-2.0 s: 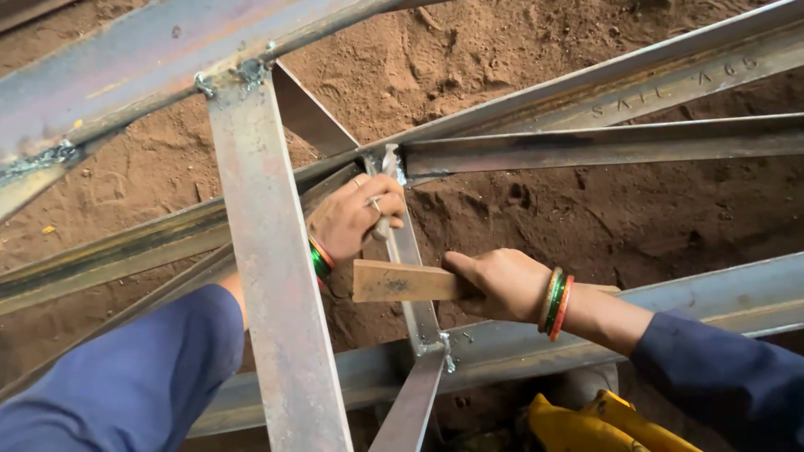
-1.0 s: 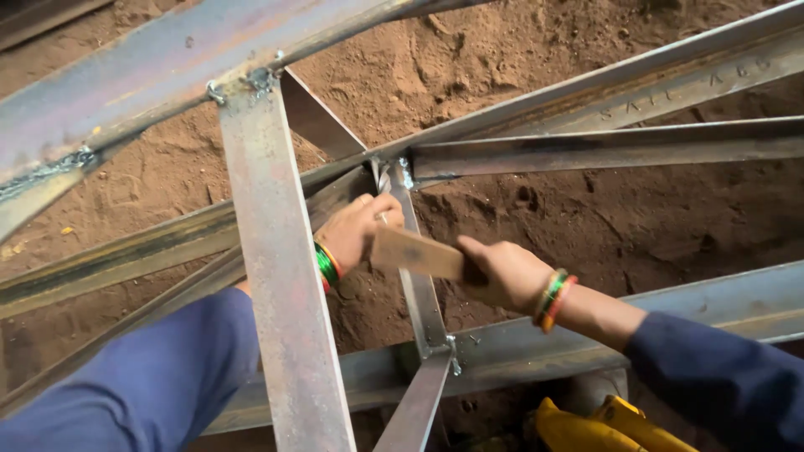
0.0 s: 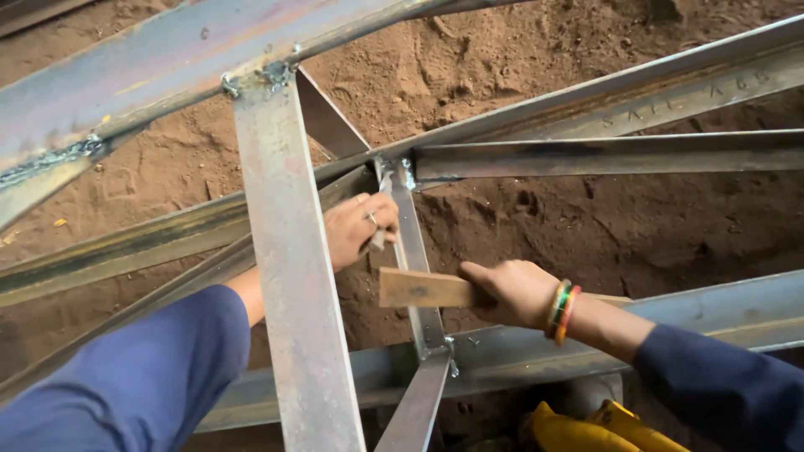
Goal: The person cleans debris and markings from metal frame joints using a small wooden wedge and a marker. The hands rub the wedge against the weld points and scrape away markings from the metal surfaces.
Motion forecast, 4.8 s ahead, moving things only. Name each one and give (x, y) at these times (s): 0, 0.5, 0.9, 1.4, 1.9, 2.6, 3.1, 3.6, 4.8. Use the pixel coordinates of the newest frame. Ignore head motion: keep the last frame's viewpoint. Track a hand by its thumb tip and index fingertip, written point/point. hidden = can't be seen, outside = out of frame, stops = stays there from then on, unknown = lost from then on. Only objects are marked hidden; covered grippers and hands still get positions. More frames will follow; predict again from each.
flat tapered brown wedge: (471, 293) (475, 284) (478, 285) (469, 285) (473, 290) (484, 294) (470, 278) (477, 299) (456, 261)
small silver metal chisel bit: (382, 211) (387, 190) (381, 185) (384, 185) (385, 222) hidden hidden hidden hidden
left hand: (402, 235)/(394, 223) (410, 207)/(395, 194) (404, 200)/(390, 187) (404, 200)/(393, 184) (395, 240)/(393, 230) (390, 202)/(398, 207) (402, 217)/(416, 221) (408, 225)/(420, 209) (401, 225)/(418, 211)
right hand: (478, 305)/(471, 279) (486, 305)/(479, 266) (487, 303)/(482, 272) (479, 305)/(484, 276) (474, 309)/(470, 275) (491, 316)/(480, 273) (477, 298)/(468, 265) (488, 318)/(482, 292) (467, 283)/(458, 253)

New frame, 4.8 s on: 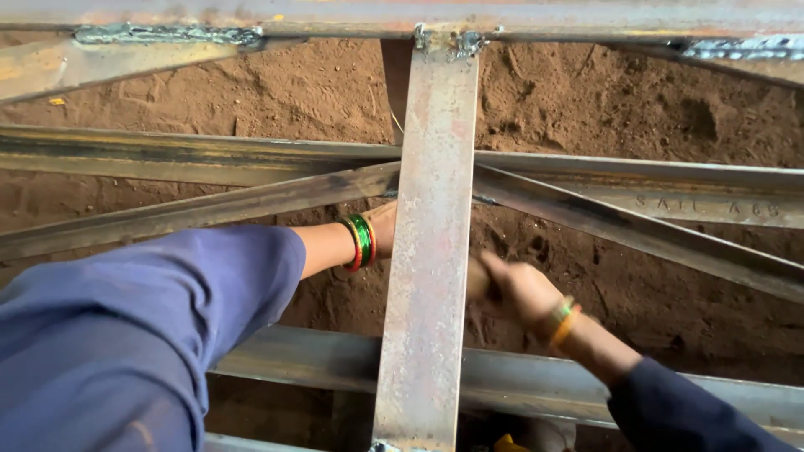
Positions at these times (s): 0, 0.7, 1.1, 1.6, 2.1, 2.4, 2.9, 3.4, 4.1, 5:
flat tapered brown wedge: (479, 280) (485, 289) (476, 320) (482, 299) (481, 313) (483, 317) (490, 310) (486, 247) (492, 299) (488, 302)
small silver metal chisel bit: hidden hidden hidden hidden hidden hidden hidden hidden (458, 176) (439, 205)
left hand: (445, 231)/(461, 223) (448, 226)/(460, 222) (438, 225)/(455, 228) (447, 219)/(458, 218) (445, 222)/(455, 222) (452, 201)/(466, 201) (447, 223)/(457, 209) (437, 231)/(439, 235) (454, 207)/(440, 209) (444, 244)/(440, 226)
right hand: (483, 304)/(483, 273) (485, 305)/(488, 281) (481, 336)/(480, 304) (483, 319)/(492, 293) (487, 327)/(491, 300) (487, 327)/(497, 303) (493, 328)/(492, 289) (484, 274)/(492, 245) (498, 318)/(501, 285) (496, 325)/(494, 283)

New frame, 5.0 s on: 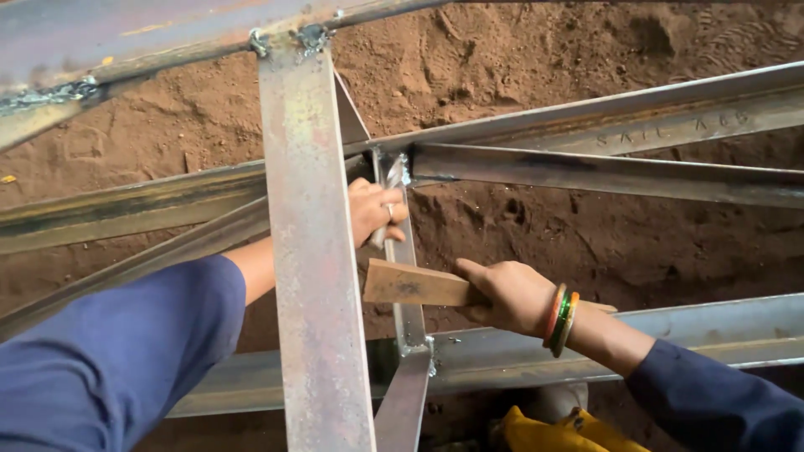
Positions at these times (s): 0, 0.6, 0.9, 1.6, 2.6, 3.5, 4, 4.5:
flat tapered brown wedge: (456, 290) (449, 286) (449, 278) (478, 176) (531, 230) (470, 218) (495, 304) (479, 287)
small silver metal chisel bit: (388, 201) (382, 189) (385, 182) hidden (405, 214) (405, 208) hidden hidden
left hand: (403, 239)/(393, 222) (413, 198)/(391, 188) (416, 187)/(397, 185) (430, 150)/(419, 157) (424, 247)/(414, 234) (426, 197)/(418, 202) (407, 184)/(396, 192) (419, 196)/(407, 205)
right hand: (468, 311)/(459, 269) (462, 306)/(466, 274) (458, 298)/(464, 266) (482, 206)/(494, 157) (530, 260)/(542, 230) (477, 255)/(490, 229) (497, 324)/(509, 296) (486, 273)/(475, 251)

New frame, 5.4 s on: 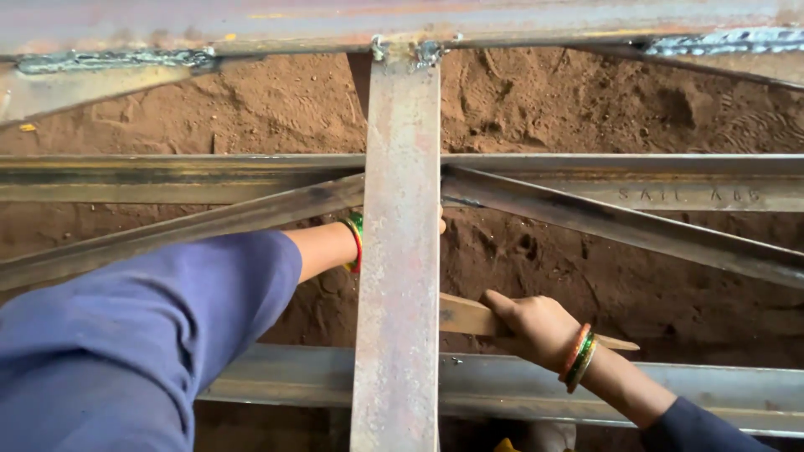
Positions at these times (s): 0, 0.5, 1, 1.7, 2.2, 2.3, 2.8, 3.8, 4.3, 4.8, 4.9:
flat tapered brown wedge: (485, 320) (484, 302) (488, 303) (478, 339) (476, 235) (477, 255) (489, 350) (503, 299) (484, 188) (520, 253) (526, 264)
small silver metal chisel bit: hidden hidden (435, 185) (431, 207) (443, 183) (435, 186) (434, 226) (415, 217) (216, 238) (80, 248) (58, 249)
left hand: (434, 223)/(424, 228) (436, 201)/(430, 200) (439, 235)/(427, 228) (448, 233)/(433, 218) (443, 225)/(430, 216) (438, 232)/(427, 221) (451, 266)/(439, 246) (432, 236)/(427, 227) (259, 241)/(241, 230) unknown
right hand: (490, 335)/(490, 306) (491, 307)/(494, 285) (496, 296)/(496, 273) (482, 354)/(480, 320) (485, 261)/(488, 231) (483, 275)/(491, 248) (489, 373)/(493, 332) (514, 315)/(518, 287) (503, 201)/(505, 188) (553, 259)/(551, 243) (554, 266)/(552, 249)

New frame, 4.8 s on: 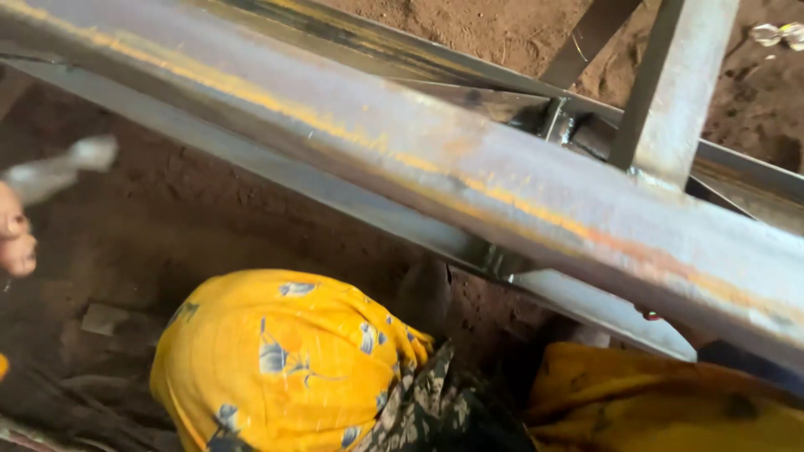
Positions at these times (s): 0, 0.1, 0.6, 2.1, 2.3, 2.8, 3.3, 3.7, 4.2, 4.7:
flat tapered brown wedge: (542, 243) (547, 255) (563, 277) (590, 314) (547, 272) (535, 263) (519, 227) (501, 250) (512, 235) (513, 230)
small silver metal chisel bit: (129, 218) (104, 220) (392, 210) (409, 195) (409, 197) (418, 200) (423, 202) (426, 207) (434, 214) (458, 204)
right hand: (575, 250)/(573, 234) (576, 257)/(573, 240) (591, 318)/(588, 291) (616, 356)/(596, 309) (559, 306)/(544, 269) (534, 279)/(528, 256) (513, 247)/(500, 205) (493, 275)/(489, 233) (509, 274)/(511, 230) (506, 273)/(511, 231)

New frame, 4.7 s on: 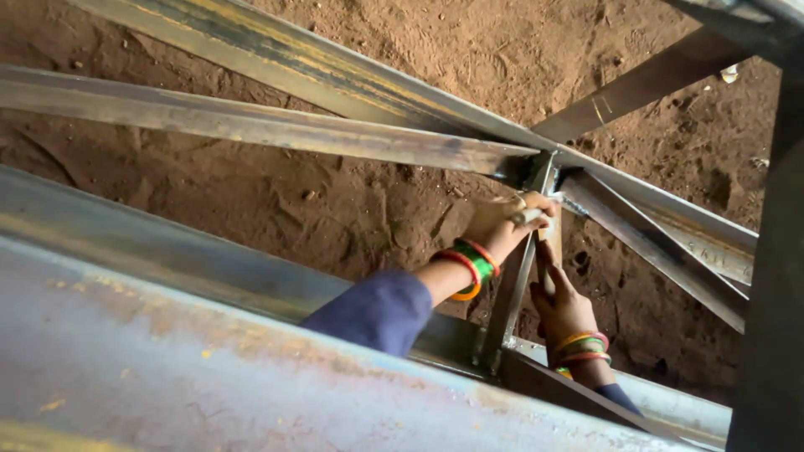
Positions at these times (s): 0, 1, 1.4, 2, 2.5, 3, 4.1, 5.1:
flat tapered brown wedge: (550, 251) (582, 285) (507, 260) (525, 246) (496, 269) (502, 233) (518, 232) (525, 259)
small silver metal chisel bit: (533, 212) (517, 185) (513, 199) (516, 181) (506, 184) (512, 182) (527, 179) (530, 188)
left hand: (548, 219)/(550, 212) (528, 194)/(529, 181) (507, 206)/(522, 202) (524, 196)/(527, 190) (515, 193)/(518, 182) (521, 188)/(525, 185) (524, 203)/(530, 189) (512, 217)/(524, 210)
right hand: (531, 288)/(545, 251) (577, 320)/(584, 281) (520, 304)/(519, 274) (530, 284)/(526, 252) (512, 307)/(502, 261) (512, 277)/(511, 243) (525, 279)/(522, 240) (530, 306)/(535, 255)

